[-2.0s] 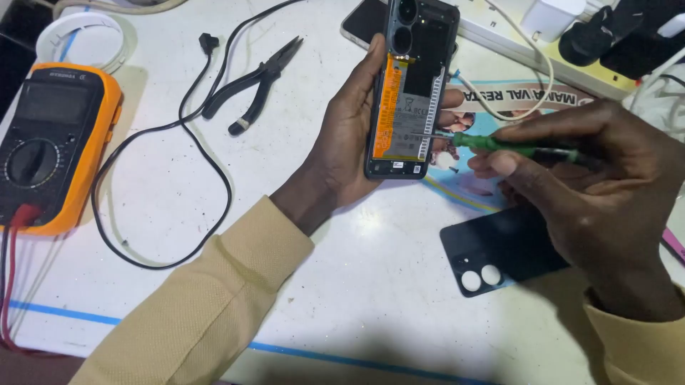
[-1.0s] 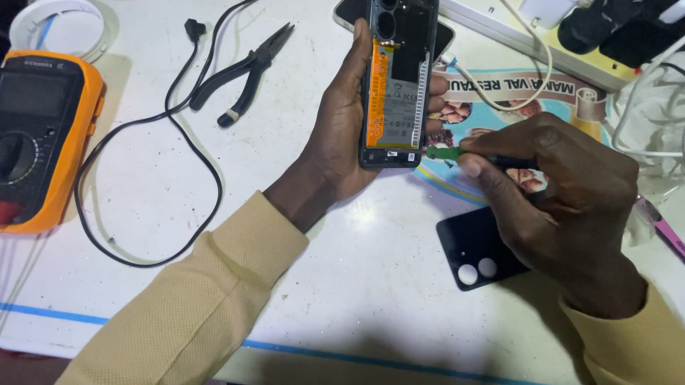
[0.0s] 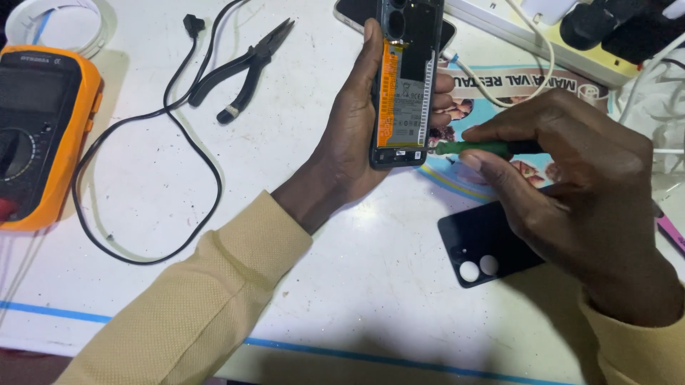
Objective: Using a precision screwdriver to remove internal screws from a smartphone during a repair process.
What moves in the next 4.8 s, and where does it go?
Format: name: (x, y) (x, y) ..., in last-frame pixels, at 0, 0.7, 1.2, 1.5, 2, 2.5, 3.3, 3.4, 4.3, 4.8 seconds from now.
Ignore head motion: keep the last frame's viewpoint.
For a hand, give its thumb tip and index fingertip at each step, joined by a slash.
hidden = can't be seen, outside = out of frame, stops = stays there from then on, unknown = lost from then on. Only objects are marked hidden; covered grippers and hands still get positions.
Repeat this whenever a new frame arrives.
green and black precision screwdriver: (474, 149) (470, 144) (444, 153) (447, 154) (470, 147) (434, 150) (469, 149) (466, 146) (473, 152) (475, 151)
left hand: (368, 31)/(447, 68) (365, 34)/(451, 68) (363, 32)/(442, 64) (364, 33)/(444, 70) (359, 34)/(441, 68) (358, 33)/(434, 64) (367, 34)/(444, 59) (367, 32)/(442, 59) (366, 34)/(442, 55) (367, 35)/(443, 54)
right hand: (461, 149)/(476, 138) (472, 124)/(487, 138) (476, 153)/(448, 157) (459, 158)/(465, 150) (458, 159)/(470, 124) (488, 165)/(441, 164) (467, 148)/(471, 141) (484, 150)/(464, 152) (484, 140)/(491, 157) (467, 159)/(477, 147)

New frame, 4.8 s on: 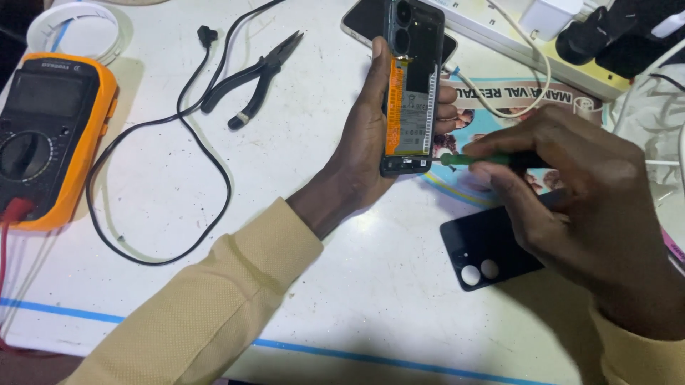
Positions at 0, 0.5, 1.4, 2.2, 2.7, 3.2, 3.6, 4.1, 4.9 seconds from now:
green and black precision screwdriver: (478, 160) (483, 157) (469, 145) (452, 166) (461, 162) (420, 157) (430, 163) (464, 163) (475, 167)
left hand: (377, 51)/(447, 69) (376, 50)/(448, 73) (368, 42)/(438, 63) (366, 38)/(444, 79) (369, 44)/(436, 69) (366, 41)/(440, 96) (374, 42)/(439, 88) (378, 44)/(444, 79) (381, 51)/(452, 77)
right hand: (471, 168)/(480, 157) (462, 169)/(483, 132) (472, 156)/(482, 135) (463, 158)/(468, 158) (443, 177)/(459, 151) (482, 182)/(434, 159) (446, 168)/(456, 164) (480, 163)/(470, 149) (493, 168)/(481, 158)

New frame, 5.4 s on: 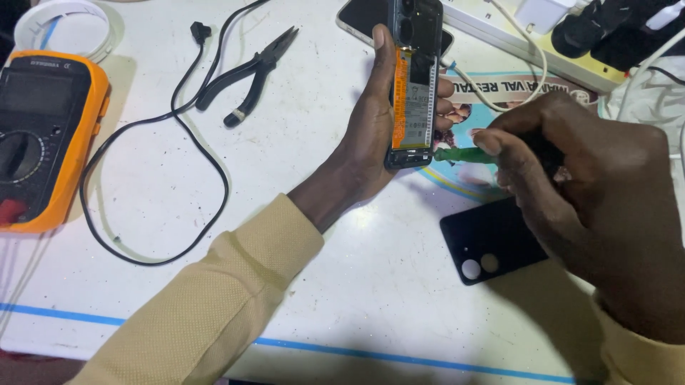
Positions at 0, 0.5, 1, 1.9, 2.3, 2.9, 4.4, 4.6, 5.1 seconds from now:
opened smartphone with exposed battery: (414, 82) (413, 81) (403, 74) (409, 78) (406, 77) (416, 78) (369, 60) (356, 52) (359, 53)
green and black precision screwdriver: (474, 155) (471, 151) (487, 130) (430, 145) (418, 167) (448, 150) (481, 186) (447, 139) (491, 138)
dark blue phone back cover: (512, 236) (512, 236) (512, 236) (512, 236) (512, 236) (512, 236) (481, 224) (441, 185) (445, 166)
left hand: (375, 40)/(447, 61) (374, 39)/(443, 62) (360, 36)/(437, 54) (372, 33)/(438, 71) (366, 37)/(448, 84) (377, 44)/(430, 50) (327, 17)/(389, 29) (307, 9)/(374, 22) (312, 15)/(377, 28)
right hand: (490, 135)/(496, 142) (463, 157)/(472, 135) (487, 131)/(513, 119) (416, 156)/(424, 148) (409, 164)/(410, 156) (410, 162)/(425, 148) (483, 186)/(489, 169) (448, 138)/(452, 128) (464, 150)/(477, 134)

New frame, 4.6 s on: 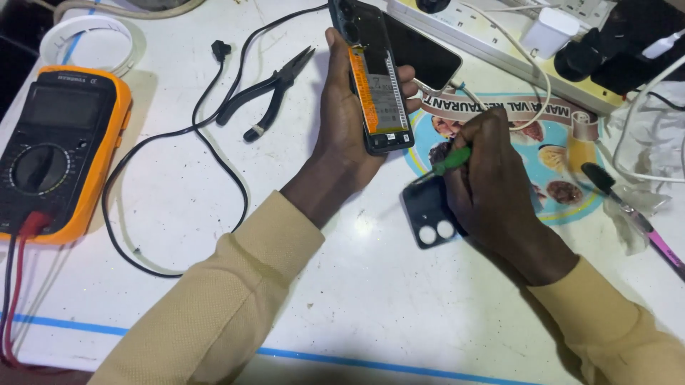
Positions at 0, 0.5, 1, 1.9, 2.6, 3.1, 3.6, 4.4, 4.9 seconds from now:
opened smartphone with exposed battery: (372, 76) (375, 77) (377, 81) (386, 87) (401, 86) (396, 89) (401, 89) (405, 86) (398, 85)
green and black precision screwdriver: (457, 158) (501, 159) (548, 135) (490, 143) (485, 137) (471, 157) (466, 158) (460, 155) (458, 153)
dark blue phone back cover: (455, 204) (459, 186) (468, 279) stops
left hand: (329, 37)/(389, 48) (333, 42)/(392, 54) (334, 46)/(398, 54) (345, 49)/(409, 57) (370, 41)/(434, 68) (362, 46)/(430, 65) (372, 46)/(437, 73) (376, 44)/(430, 75) (368, 44)/(419, 73)
right hand: (458, 157)/(462, 148) (474, 169)/(488, 155) (493, 154)/(517, 148) (443, 169)/(461, 160) (494, 147)/(500, 127) (483, 151)/(480, 147) (471, 156)/(471, 148) (471, 158)/(465, 154) (446, 159)/(454, 150)

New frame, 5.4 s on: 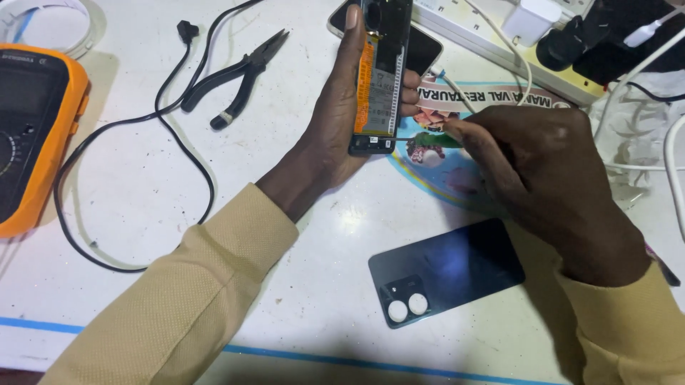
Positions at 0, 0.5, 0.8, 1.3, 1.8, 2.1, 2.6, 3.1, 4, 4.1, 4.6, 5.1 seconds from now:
green and black precision screwdriver: (449, 140) (449, 142) (455, 147) (458, 143) (464, 143) (483, 137) (501, 154) hidden hidden hidden hidden hidden
left hand: (354, 18)/(404, 65) (360, 21)/(411, 61) (359, 23)/(411, 65) (360, 25)/(405, 70) (363, 25)/(410, 71) (360, 29)/(412, 68) (358, 28)/(404, 69) (357, 35)/(420, 61) (357, 36)/(420, 64) (359, 37)/(417, 67) (357, 36)/(418, 66) (359, 27)/(420, 69)
right hand: (452, 126)/(482, 159) (452, 140)/(455, 139) (462, 132)/(456, 132) (447, 153)/(456, 126) (464, 146)/(477, 127) (480, 144)/(508, 126) (463, 165)/(460, 152) (436, 160)/(422, 151) (440, 165)/(424, 147) (444, 158)/(424, 131) (436, 157)/(428, 152) (430, 169)/(417, 160)

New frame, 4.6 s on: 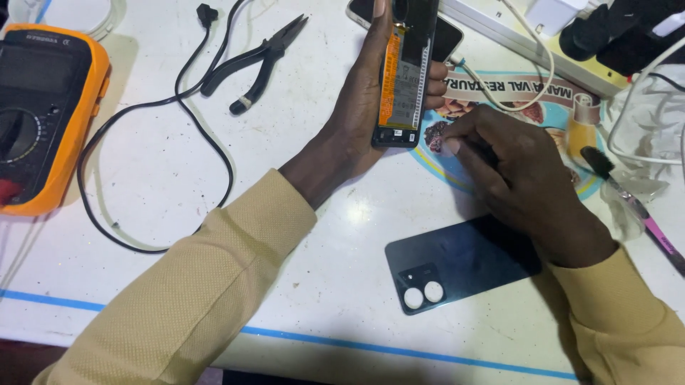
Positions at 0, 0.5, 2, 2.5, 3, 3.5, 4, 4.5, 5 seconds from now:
green and black precision screwdriver: hidden hidden hidden (513, 115) (484, 113) (457, 127) (457, 128) (468, 131) (465, 131)
left hand: (379, 15)/(437, 50) (382, 6)/(440, 53) (380, 17)/(455, 73) (376, 14)/(440, 36) (372, 14)/(437, 39) (372, 15)/(433, 43) (372, 15)/(437, 42) (372, 14)/(435, 40) (374, 18)/(441, 50)
right hand: (452, 144)/(444, 140) (445, 157)/(432, 147) (407, 135)/(412, 126) (488, 116)/(517, 85) (485, 121)/(478, 104) (469, 126)/(461, 111) (468, 127)/(462, 113) (480, 115)/(483, 131) (467, 123)/(478, 117)

